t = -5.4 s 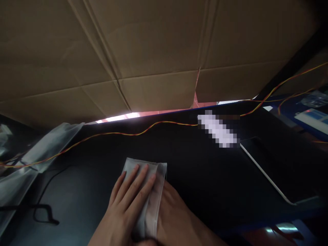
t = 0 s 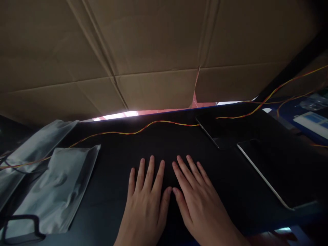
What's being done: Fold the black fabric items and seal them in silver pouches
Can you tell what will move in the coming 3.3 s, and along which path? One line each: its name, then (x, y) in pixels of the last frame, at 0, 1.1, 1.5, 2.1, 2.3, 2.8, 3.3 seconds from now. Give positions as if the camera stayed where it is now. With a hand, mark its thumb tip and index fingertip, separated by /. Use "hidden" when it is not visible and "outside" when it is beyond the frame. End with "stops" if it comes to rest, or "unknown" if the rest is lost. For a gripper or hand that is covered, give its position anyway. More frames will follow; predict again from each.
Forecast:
frosted silver zip pouch: (55, 190) hidden hidden (170, 207) (171, 207) (168, 203) (166, 205)
right hand: (176, 188)/(172, 164) (174, 189)/(172, 165) (177, 188)/(171, 165) (189, 160)/(185, 163) (183, 156)/(185, 166) (194, 190)/(197, 205) (208, 205)/(193, 194)

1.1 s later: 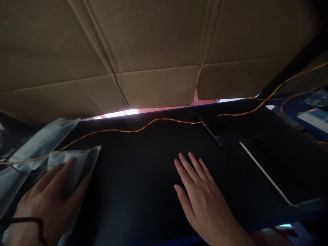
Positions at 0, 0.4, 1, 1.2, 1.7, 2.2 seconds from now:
right hand: (176, 186)/(174, 162) (179, 184)/(173, 162) (191, 157)/(187, 160) (185, 153)/(187, 164) (196, 187)/(199, 201) (210, 201)/(195, 190)

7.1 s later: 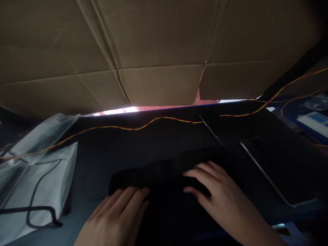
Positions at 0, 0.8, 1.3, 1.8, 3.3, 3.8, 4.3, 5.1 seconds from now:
black fabric item: (168, 198) (172, 190) (168, 189) (165, 189) (168, 195) (169, 194) (164, 201) (172, 192)
left hand: (139, 205)/(149, 192) (150, 234)/(152, 184) (155, 195)/(148, 161) (143, 182)/(138, 158) unknown
right hand: (190, 190)/(181, 179) (186, 174)/(187, 147) (178, 228)/(177, 170) (199, 173)/(197, 147) (225, 170)/(216, 171) (196, 238)/(185, 207) (201, 187)/(190, 175) (186, 202)/(171, 188)

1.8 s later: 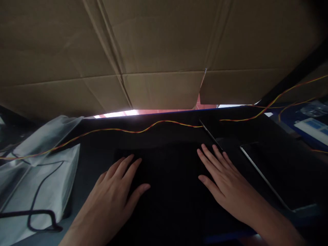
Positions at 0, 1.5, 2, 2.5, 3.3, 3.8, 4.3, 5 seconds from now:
black fabric item: (167, 193) (170, 199) (171, 199) (167, 204) (174, 196) (181, 195) (180, 193) (172, 194)
right hand: (200, 177)/(198, 151) (226, 173)/(217, 175) (198, 244)/(187, 212) (203, 190)/(192, 178) (189, 206)/(174, 191) (233, 181)/(241, 170) unknown

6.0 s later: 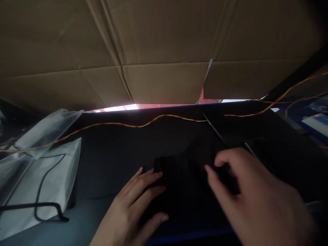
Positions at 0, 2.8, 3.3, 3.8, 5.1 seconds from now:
frosted silver zip pouch: (44, 184) (138, 176) (134, 171) (143, 168) (149, 185)
black fabric item: (187, 186) (172, 205) (187, 191) hidden hidden
left hand: (162, 208)/(163, 189) (131, 193)/(140, 171) (131, 186)/(141, 162) (147, 188)/(156, 164) (164, 221)/(168, 167)
right hand: (207, 170)/(211, 170) (168, 193)/(156, 193) (186, 237)/(175, 205) unknown

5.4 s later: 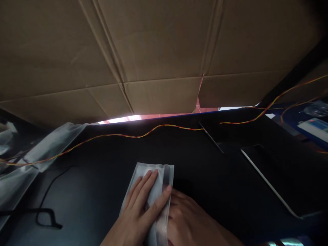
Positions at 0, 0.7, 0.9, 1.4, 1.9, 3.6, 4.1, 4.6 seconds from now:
frosted silver zip pouch: (148, 204) (150, 205) (149, 206) (151, 208) (153, 207) (166, 203) (121, 200) (65, 196)
left hand: (164, 231)/(170, 190) outside/(167, 191) (178, 240)/(178, 191) outside/(156, 182) outside/(157, 181) outside/(168, 197) unknown
right hand: (155, 232)/(150, 214) (169, 236)/(160, 236) (170, 230)/(162, 214) (179, 223)/(165, 185) (175, 221)/(163, 180) (203, 193)/(193, 174) (202, 194)/(198, 167) (201, 194)/(195, 169)

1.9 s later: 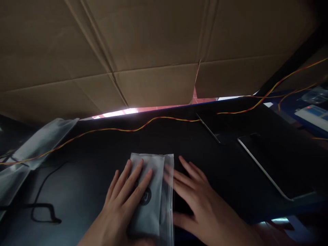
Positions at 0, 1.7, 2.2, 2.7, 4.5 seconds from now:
frosted silver zip pouch: (149, 198) (162, 194) (115, 193) (53, 192) (53, 192)
left hand: (159, 240)/(152, 173) (170, 232)/(164, 187) unknown
right hand: (171, 209)/(159, 171) (199, 182)/(189, 165) (198, 184)/(194, 158) (196, 183)/(190, 160) (183, 186)/(182, 158)

